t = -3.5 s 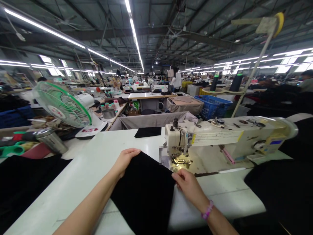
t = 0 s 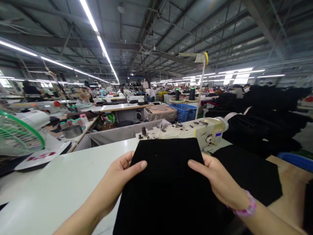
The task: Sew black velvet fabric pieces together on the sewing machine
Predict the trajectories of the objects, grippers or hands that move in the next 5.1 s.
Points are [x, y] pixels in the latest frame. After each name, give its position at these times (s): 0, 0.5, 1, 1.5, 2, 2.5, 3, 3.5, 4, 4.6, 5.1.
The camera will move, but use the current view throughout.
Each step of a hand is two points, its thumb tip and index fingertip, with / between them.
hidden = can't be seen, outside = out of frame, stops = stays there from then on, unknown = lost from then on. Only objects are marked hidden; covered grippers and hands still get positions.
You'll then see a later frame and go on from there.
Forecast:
black velvet fabric piece: [166, 193] [156, 158] [145, 224] [143, 205] [150, 212] [154, 209] [153, 209] [138, 210] [124, 215] [128, 227] [132, 219]
right hand: [190, 157]/[181, 153] [194, 159]/[190, 159] [168, 199]/[167, 204] [160, 176]/[160, 176] [159, 174]/[160, 174] [166, 175]/[168, 173] [169, 176]/[171, 173] [165, 172]/[167, 172] [162, 184]/[165, 180] [165, 229]/[156, 233] [168, 213]/[159, 215]

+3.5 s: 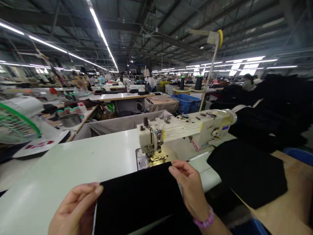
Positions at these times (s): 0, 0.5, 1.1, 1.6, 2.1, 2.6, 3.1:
black velvet fabric piece: [138, 200] [128, 203] [130, 207] [134, 196] [134, 189] [131, 166] [128, 153]
left hand: [102, 191]/[90, 191] [94, 174]/[78, 179] [145, 167]/[145, 167] [147, 159]/[145, 158] [149, 175]/[151, 171] [150, 191]/[156, 185] [148, 169]/[152, 166]
right hand: [169, 168]/[171, 168] [166, 181]/[169, 176] [167, 223]/[158, 227] [170, 208]/[161, 210] [169, 210]/[160, 210] [160, 186]/[152, 184] [154, 167]/[151, 168]

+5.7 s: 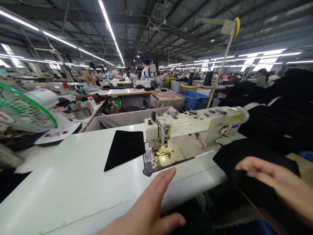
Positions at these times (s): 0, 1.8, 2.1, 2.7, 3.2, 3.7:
black velvet fabric piece: [254, 180] [156, 210] [153, 183] [151, 191] [153, 193] [152, 194]
left hand: [176, 217]/[173, 172] [130, 210]/[125, 222] [137, 166]/[137, 165] [131, 170]/[132, 167] [124, 173]/[124, 172] [120, 173]/[120, 174]
right hand: [233, 173]/[234, 181] [184, 194]/[187, 204] [171, 163]/[172, 163] [173, 163]/[171, 159] [183, 167]/[182, 165] [185, 166]/[185, 162]

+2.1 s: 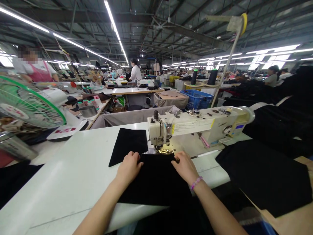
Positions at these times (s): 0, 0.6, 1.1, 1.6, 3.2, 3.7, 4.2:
black velvet fabric piece: [156, 180] [155, 186] [158, 188] [157, 188] [134, 189] [142, 195] [143, 186]
left hand: [140, 162]/[140, 162] [135, 166]/[136, 163] [128, 168]/[129, 167] [125, 167]/[125, 169] unknown
right hand: [173, 161]/[175, 161] [175, 161]/[173, 157] [185, 165]/[184, 163] [187, 164]/[187, 160] [169, 197]/[173, 187] [176, 209]/[166, 211] [174, 198]/[165, 197]

